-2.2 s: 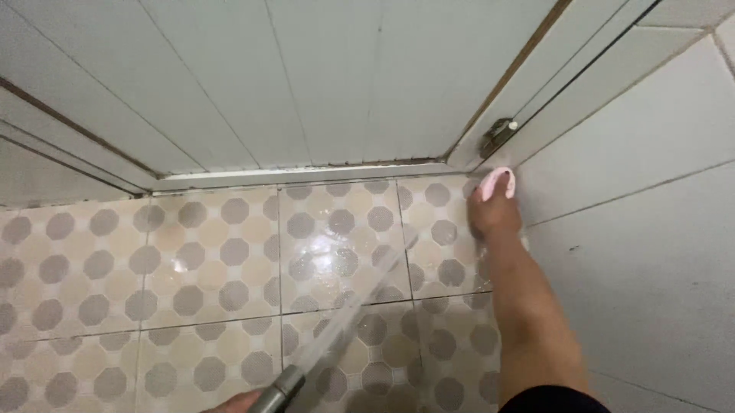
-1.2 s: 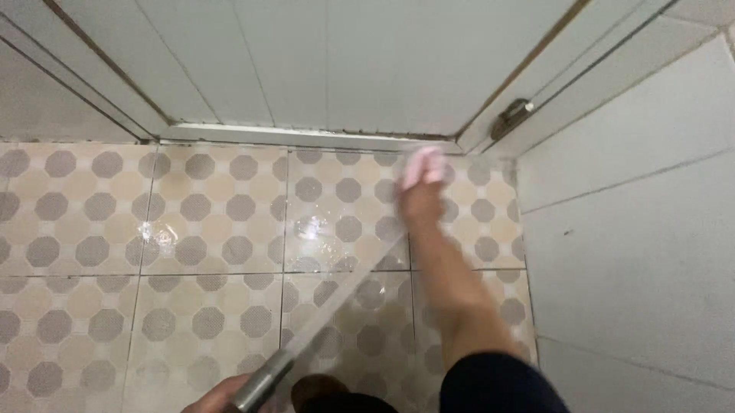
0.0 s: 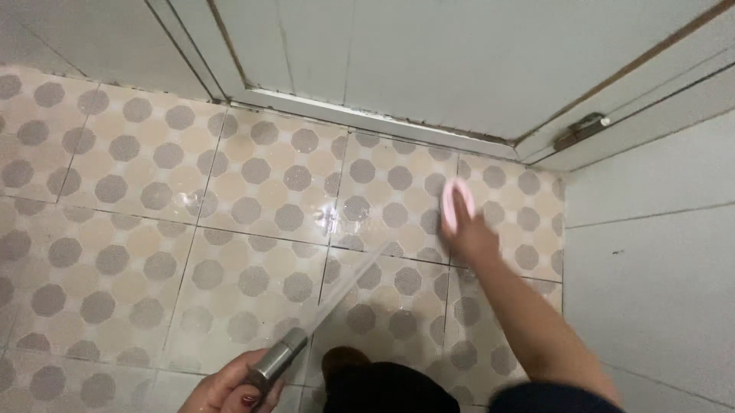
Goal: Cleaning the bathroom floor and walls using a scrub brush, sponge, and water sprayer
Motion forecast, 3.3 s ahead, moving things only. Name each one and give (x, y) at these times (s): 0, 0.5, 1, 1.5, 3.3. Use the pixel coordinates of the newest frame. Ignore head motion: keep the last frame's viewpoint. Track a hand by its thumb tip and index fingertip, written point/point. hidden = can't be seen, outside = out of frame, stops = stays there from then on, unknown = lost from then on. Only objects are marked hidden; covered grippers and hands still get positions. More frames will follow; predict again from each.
pink scrub brush: (457, 205) (459, 176) (461, 278) (464, 279) (244, 241)
metal handheld water sprayer: (277, 359) (312, 342) (338, 335) (296, 354) (260, 319)
left hand: (260, 392)/(285, 354) (294, 367)/(316, 336) (314, 352)/(340, 346) (278, 376)/(306, 348) (247, 341)/(264, 322)
right hand: (452, 234)/(457, 193) (443, 193)/(462, 166) (450, 295)/(462, 255) (454, 300)/(465, 262) (247, 260)/(240, 228)

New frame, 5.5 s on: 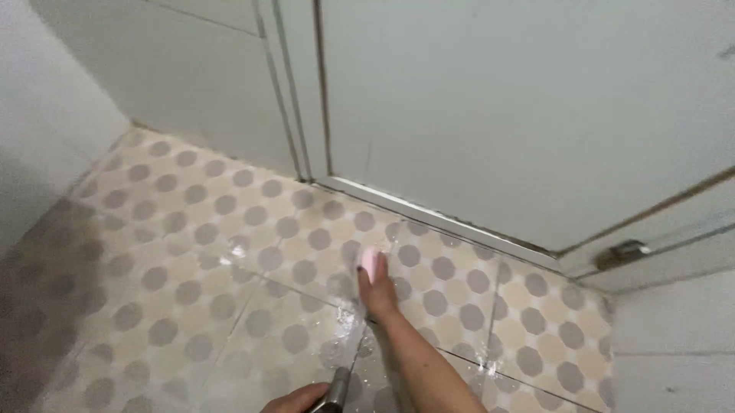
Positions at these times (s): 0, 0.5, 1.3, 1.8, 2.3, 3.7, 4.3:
pink scrub brush: (371, 265) (307, 304) (203, 343) (142, 267) outside outside outside
metal handheld water sprayer: (335, 391) (311, 386) outside outside outside outside outside
left hand: (328, 410)/(337, 385) (310, 412)/(319, 391) outside outside outside outside outside
right hand: (362, 267)/(382, 252) (311, 288)/(307, 292) (228, 360)/(203, 314) (154, 291)/(122, 225) outside outside/(187, 33) outside

